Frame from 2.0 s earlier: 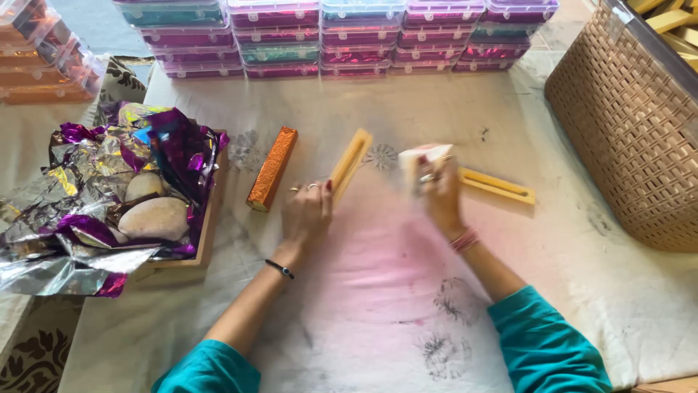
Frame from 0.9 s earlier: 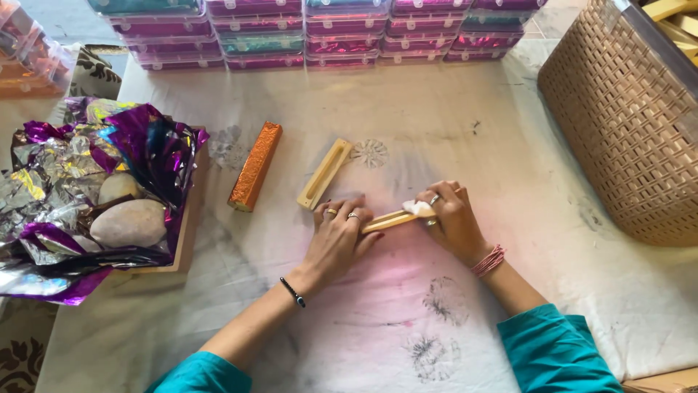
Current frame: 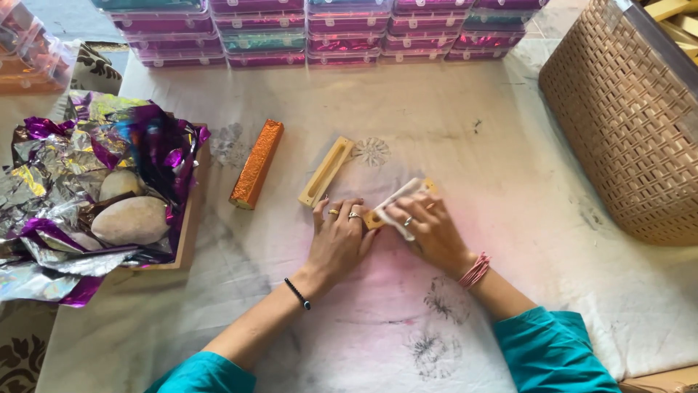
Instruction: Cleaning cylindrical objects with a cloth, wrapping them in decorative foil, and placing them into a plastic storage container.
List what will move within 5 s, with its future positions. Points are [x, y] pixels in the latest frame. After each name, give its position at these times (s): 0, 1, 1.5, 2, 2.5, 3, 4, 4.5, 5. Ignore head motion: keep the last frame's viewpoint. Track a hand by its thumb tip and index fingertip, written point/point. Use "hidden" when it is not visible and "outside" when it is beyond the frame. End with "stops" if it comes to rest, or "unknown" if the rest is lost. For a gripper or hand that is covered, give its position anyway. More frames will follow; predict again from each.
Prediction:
cream cleaning cloth: [399, 205] [408, 205] [423, 188] [427, 180] [408, 192] [391, 194] [405, 180] [407, 173] [401, 174]
slotted wooden bar: [395, 206] [394, 200] [392, 202] [391, 200] [384, 198] [389, 189] [379, 204] [380, 201] [379, 207]
left hand: [376, 232]/[365, 212] [377, 232]/[364, 214] [377, 233]/[363, 216] [377, 231]/[363, 211] [373, 229]/[359, 212] [369, 228]/[357, 210] [363, 216]/[360, 209] [373, 225]/[357, 204] [359, 212]/[354, 211]
right hand: [398, 226]/[389, 205] [405, 210]/[398, 199] [413, 207]/[404, 198] [420, 197]/[409, 187] [393, 212]/[385, 201] [377, 236]/[363, 206] [398, 207]/[389, 186] [401, 202]/[392, 177] [396, 207]/[389, 180]

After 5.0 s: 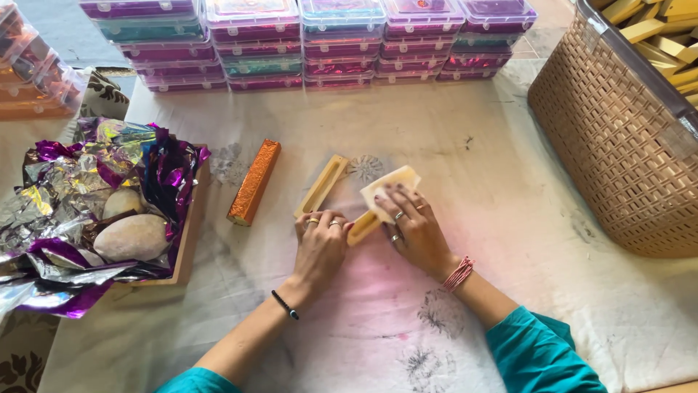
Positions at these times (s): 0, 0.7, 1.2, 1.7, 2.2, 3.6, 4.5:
cream cleaning cloth: [390, 189] [396, 193] [385, 198] [391, 196] [367, 202] [391, 197] [462, 161]
slotted wooden bar: [369, 222] [370, 218] [371, 222] [369, 219] [366, 206] [352, 216] [321, 184]
left hand: [351, 226]/[346, 226] [362, 234]/[350, 214] [362, 234]/[367, 214] [348, 217]/[363, 214] [352, 230]/[358, 208] [330, 207]/[345, 205] [297, 194]/[297, 186]
right hand: [386, 221]/[379, 196] [406, 218]/[395, 195] [391, 226]/[388, 204] [404, 228]/[390, 202] [364, 253]/[357, 222] [358, 227]/[363, 200] [408, 181]/[428, 153]

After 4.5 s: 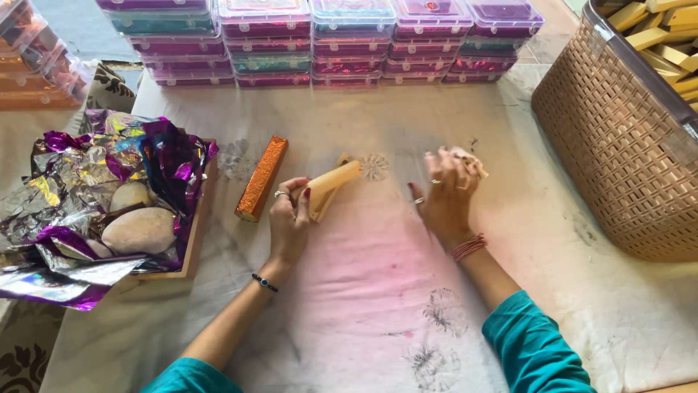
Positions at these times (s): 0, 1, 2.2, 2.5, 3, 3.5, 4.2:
slotted wooden bar: [330, 180] [362, 210] [366, 201] [371, 195] stops
left hand: [307, 189]/[306, 182] [338, 223]/[338, 200] [171, 159]/[109, 140] [183, 176]/[141, 175] [166, 175]/[151, 171] [173, 196]/[141, 166] [158, 193]/[135, 174]
right hand: [415, 179]/[436, 151] [380, 222]/[380, 196] [326, 225]/[328, 200] [210, 154]/[237, 158] [200, 141]/[215, 145] [166, 134]/[172, 135] [169, 122]/[182, 126]

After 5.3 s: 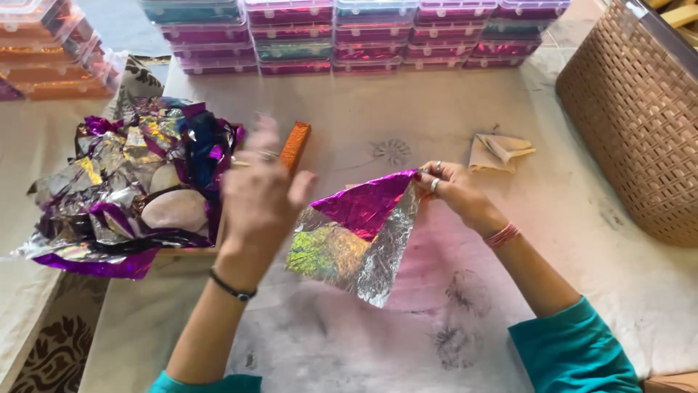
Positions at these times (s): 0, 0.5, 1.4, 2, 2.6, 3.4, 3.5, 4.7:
slotted wooden bar: [393, 182] [393, 182] [383, 202] [392, 189] [384, 193] [397, 199] stops
slotted wooden bar: hidden hidden [383, 192] [382, 177] [369, 180] hidden hidden hidden
magenta and silver foil sheet: [358, 234] [368, 238] [319, 220] [345, 233] [364, 211] [363, 188] [363, 188] [357, 188]
left hand: [313, 178]/[259, 122] [360, 256]/[359, 171] [306, 183]/[307, 176] [344, 203]/[334, 190] [369, 176]/[365, 158] [359, 203]/[349, 175] [355, 192]/[336, 176] [393, 236]/[389, 204]
right hand: [419, 176]/[418, 183] [422, 192]/[419, 197] [400, 215]/[399, 187] [411, 202]/[412, 177] [407, 202]/[399, 173] [406, 209]/[405, 187] [406, 208]/[406, 188] [413, 211]/[404, 187]

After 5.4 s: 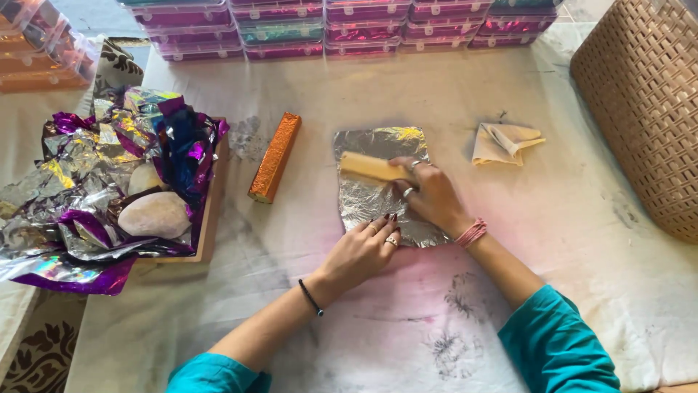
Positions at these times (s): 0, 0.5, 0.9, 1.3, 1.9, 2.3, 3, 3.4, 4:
slotted wooden bar: [378, 168] [393, 203] [390, 209] [385, 207] hidden hidden hidden hidden hidden
magenta and silver foil sheet: [384, 190] [383, 179] [378, 181] [376, 175] [376, 178] [376, 180] [373, 182] [372, 183] [369, 186]
left hand: [386, 249]/[393, 231] [382, 248]/[392, 235] [365, 237]/[369, 224] [361, 217]/[361, 209] [355, 209]/[351, 204] [353, 205]/[350, 205] [346, 204]/[340, 193] [346, 204]/[340, 193] [344, 204]/[335, 189]
right hand: [397, 184]/[393, 163] [418, 215]/[406, 194] [409, 220]/[398, 200] [418, 219]/[396, 202] [425, 206]/[421, 199] [422, 203]/[419, 198] [424, 197]/[427, 183] [395, 229]/[389, 207] [400, 227]/[389, 205]

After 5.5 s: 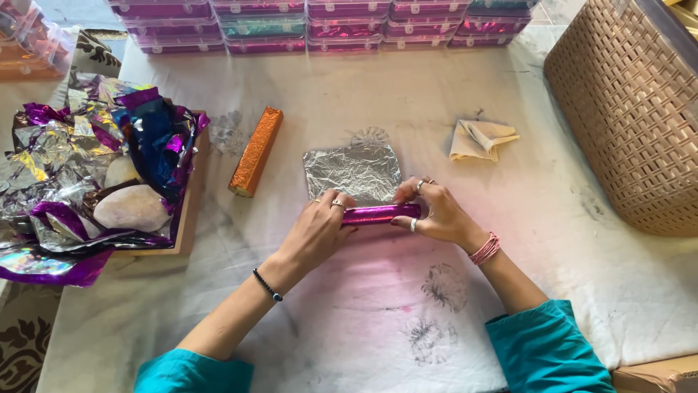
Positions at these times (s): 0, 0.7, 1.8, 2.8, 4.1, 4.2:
magenta and silver foil sheet: [358, 183] [356, 181] [372, 182] [367, 209] [371, 199] [368, 197]
left hand: [354, 229]/[351, 204] [350, 219]/[348, 195] [350, 214]/[348, 189] [343, 219]/[329, 167] [348, 213]/[349, 192] [345, 207]/[346, 187]
right hand: [396, 222]/[396, 201] [397, 206]/[403, 195] [397, 171]/[400, 172] [408, 210]/[405, 189] [404, 186]/[397, 183] [404, 188]/[395, 181]

